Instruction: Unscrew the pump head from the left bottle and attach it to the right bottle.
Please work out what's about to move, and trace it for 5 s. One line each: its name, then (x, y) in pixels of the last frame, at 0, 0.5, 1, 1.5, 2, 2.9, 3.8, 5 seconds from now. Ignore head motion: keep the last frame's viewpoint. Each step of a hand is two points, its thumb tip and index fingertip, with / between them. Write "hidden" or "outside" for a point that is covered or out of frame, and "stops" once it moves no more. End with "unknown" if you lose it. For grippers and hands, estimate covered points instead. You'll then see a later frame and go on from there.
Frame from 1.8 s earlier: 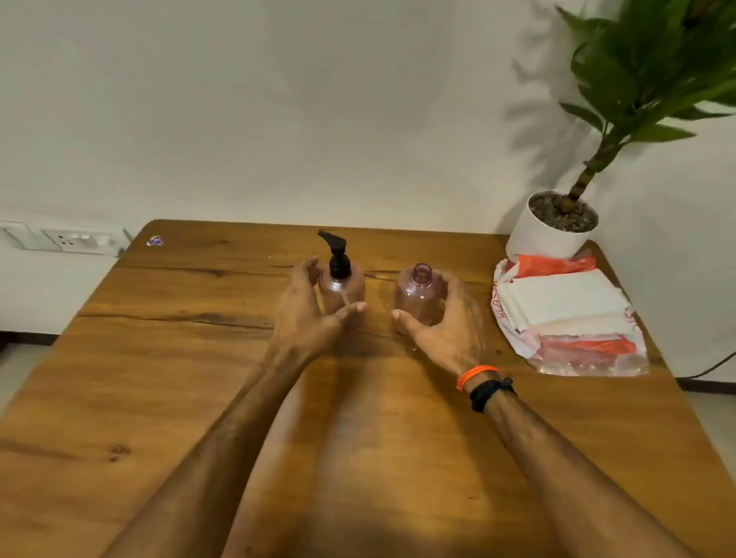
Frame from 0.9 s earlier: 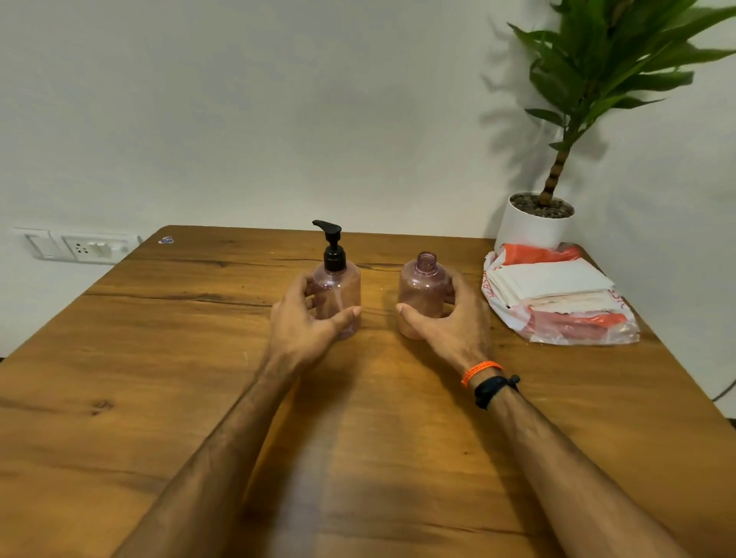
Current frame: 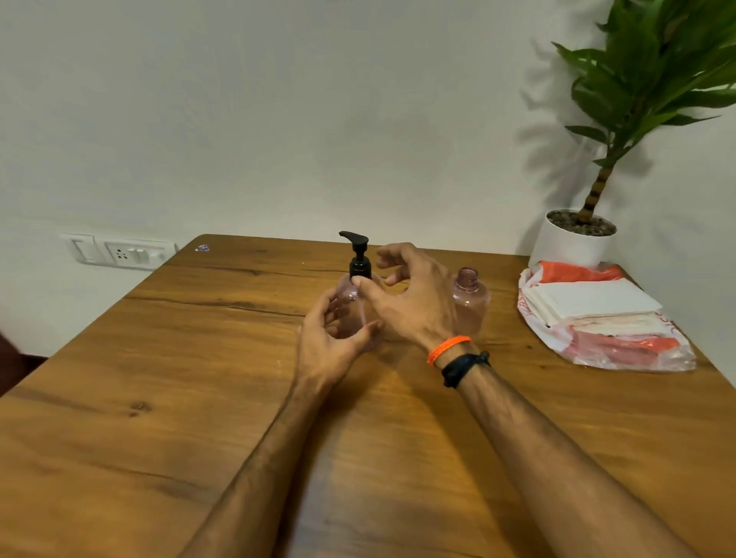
left hand: (382, 325)/(347, 276) (381, 332)/(354, 293) stops
right hand: (353, 274)/(376, 249) (334, 269)/(362, 257) (345, 270)/(352, 252) (341, 274)/(352, 248) (343, 271)/(358, 251) (350, 275)/(354, 251) stops

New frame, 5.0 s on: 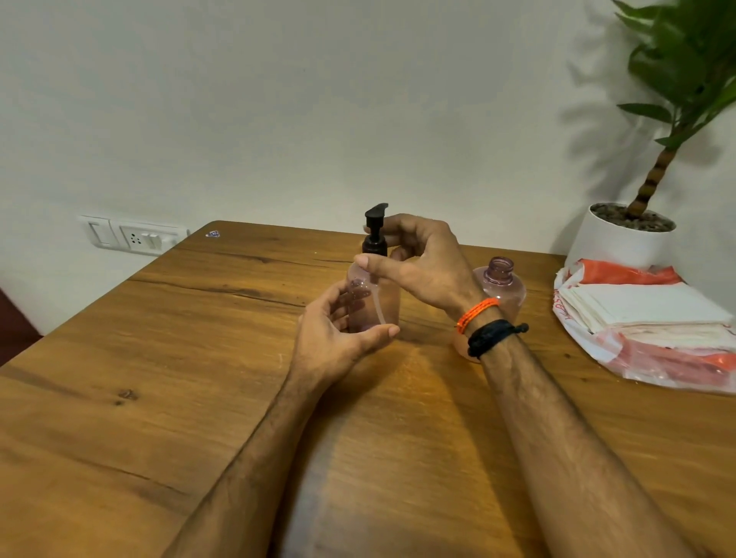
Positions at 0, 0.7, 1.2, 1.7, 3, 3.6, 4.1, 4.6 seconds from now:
black pump head with tube: (375, 236) (378, 186) (476, 66) (590, 92) (509, 250) (503, 249) stops
translucent purple bottle: (497, 295) (497, 295) (497, 295) (502, 314) (492, 314) stops
left hand: (397, 331)/(362, 282) (398, 332)/(361, 280) (406, 319)/(335, 261) (534, 331)/(454, 264) (516, 325)/(466, 271) stops
right hand: (357, 256)/(368, 229) (356, 202)/(369, 187) (440, 80)/(455, 72) (556, 108)/(568, 93) (474, 267)/(509, 249) (492, 274)/(495, 239) (482, 270)/(494, 243) (482, 275)/(502, 248)

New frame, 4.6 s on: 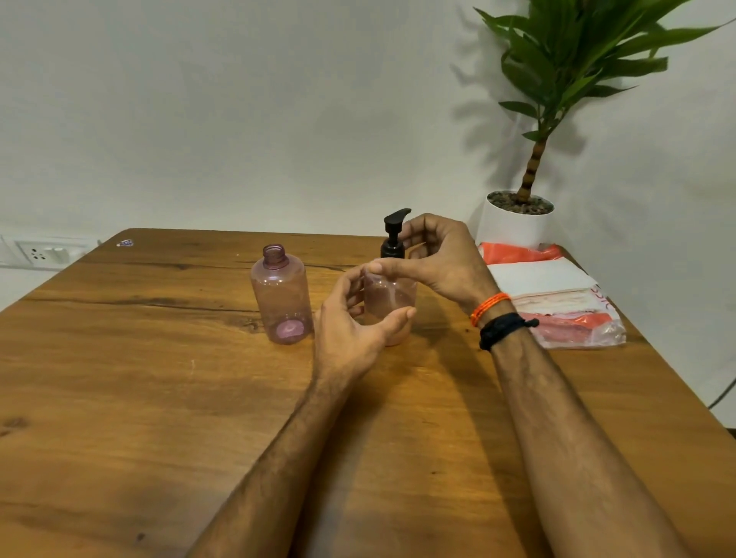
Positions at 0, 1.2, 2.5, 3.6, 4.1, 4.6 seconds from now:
translucent purple bottle: (390, 299) (389, 299) (389, 298) (386, 299) (390, 299) (387, 278)
right hand: (374, 265)/(393, 239) (391, 263)/(384, 235) (381, 263)/(390, 239) (369, 249)/(388, 234) (400, 296)/(412, 270) (382, 295)/(407, 262)

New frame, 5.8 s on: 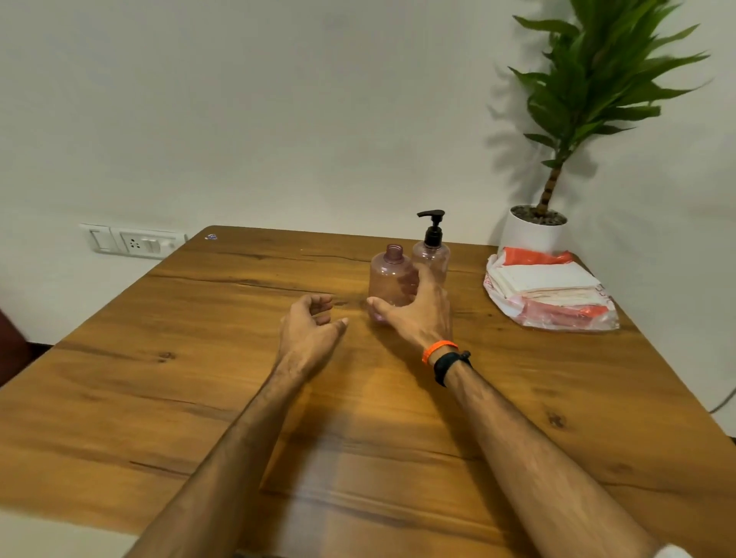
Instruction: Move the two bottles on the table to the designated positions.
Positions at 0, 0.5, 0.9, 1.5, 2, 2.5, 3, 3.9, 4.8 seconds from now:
black pump head with tube: (434, 231) (434, 231) (434, 231) (434, 231) (433, 231) (442, 246) (455, 266) (438, 286) (409, 311)
translucent purple bottle: (392, 284) (599, 310) (632, 327) stops
translucent purple bottle: (431, 263) (431, 263) (431, 263) (431, 263) (428, 271) (436, 289) (448, 311) (461, 333) (448, 347)
left hand: (347, 317)/(328, 294) (524, 337)/(502, 312) (544, 342)/(520, 316) (488, 318)/(468, 293) (393, 299)/(376, 280) (386, 310)/(369, 289) (378, 322)/(362, 298) (334, 336)/(324, 320) (326, 338)/(321, 319)
right hand: (370, 297)/(404, 263) (570, 320)/(619, 292) (596, 336)/(646, 315) (567, 294)/(596, 278) (419, 273)/(452, 244) (411, 281)/(447, 256) (423, 310)/(477, 236) (425, 331)/(414, 264) (413, 348)/(387, 287)

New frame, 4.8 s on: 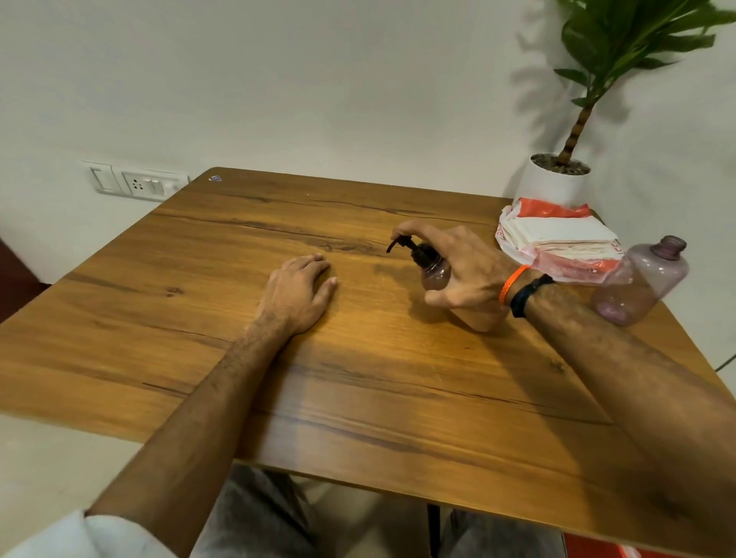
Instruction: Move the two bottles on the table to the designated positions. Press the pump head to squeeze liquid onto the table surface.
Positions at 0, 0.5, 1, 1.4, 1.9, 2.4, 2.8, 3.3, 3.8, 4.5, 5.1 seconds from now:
black pump head with tube: (419, 252) (412, 254) (423, 244) (426, 237) (464, 215) (486, 234) (478, 230) (447, 175) (443, 169) stops
translucent purple bottle: (455, 290) (453, 292) (461, 285) (459, 284) (460, 274) (471, 287) (466, 281) (439, 220) (440, 209) stops
left hand: (333, 280)/(328, 262) (333, 280)/(328, 262) (333, 280)/(328, 262) (331, 280)/(326, 262) (333, 280)/(327, 263) (332, 281)/(327, 264) (331, 283)/(324, 266) (331, 281)/(325, 266) (338, 279)/(331, 261) (518, 227)/(513, 222) (534, 223)/(521, 224)
right hand: (420, 290)/(397, 228) (410, 293)/(388, 234) (418, 283)/(400, 224) (422, 275)/(405, 213) (427, 251)/(466, 170) (439, 277)/(465, 226) (439, 293)/(483, 257) (418, 230)/(454, 204) (437, 235)/(471, 211) (557, 250)/(577, 221) (544, 251)/(564, 232)

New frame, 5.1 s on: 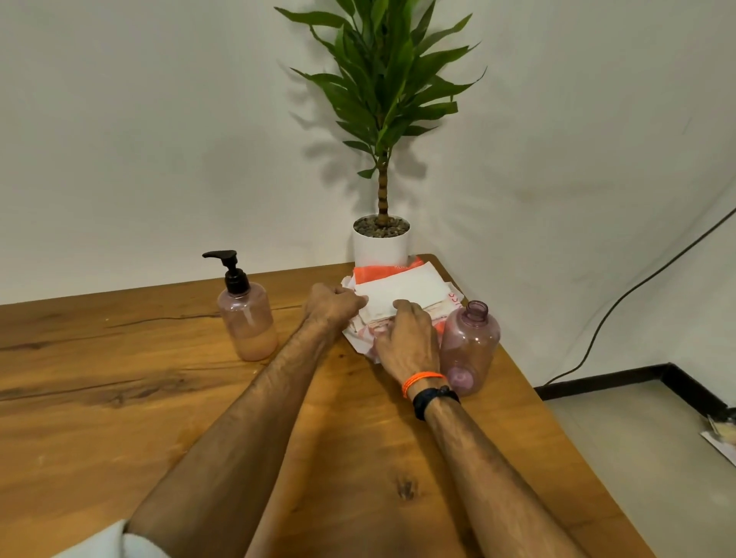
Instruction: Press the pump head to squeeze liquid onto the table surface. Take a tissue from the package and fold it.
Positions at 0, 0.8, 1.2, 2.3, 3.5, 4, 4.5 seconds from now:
white paper tissue: (401, 290) (369, 278) (302, 328) (194, 372) (165, 376) (155, 427) (150, 459)
left hand: (365, 298)/(355, 300) (343, 289)/(337, 286) (259, 351)/(252, 342) (100, 451)/(90, 429) (134, 421)/(108, 405) (107, 389)/(108, 372) (127, 399)/(119, 382)
right hand: (381, 328)/(397, 299) (377, 288)/(384, 301) (303, 333)/(322, 327) (222, 383)/(215, 379) (198, 371)/(224, 363) (166, 398)/(191, 384) (148, 382)/(152, 368)

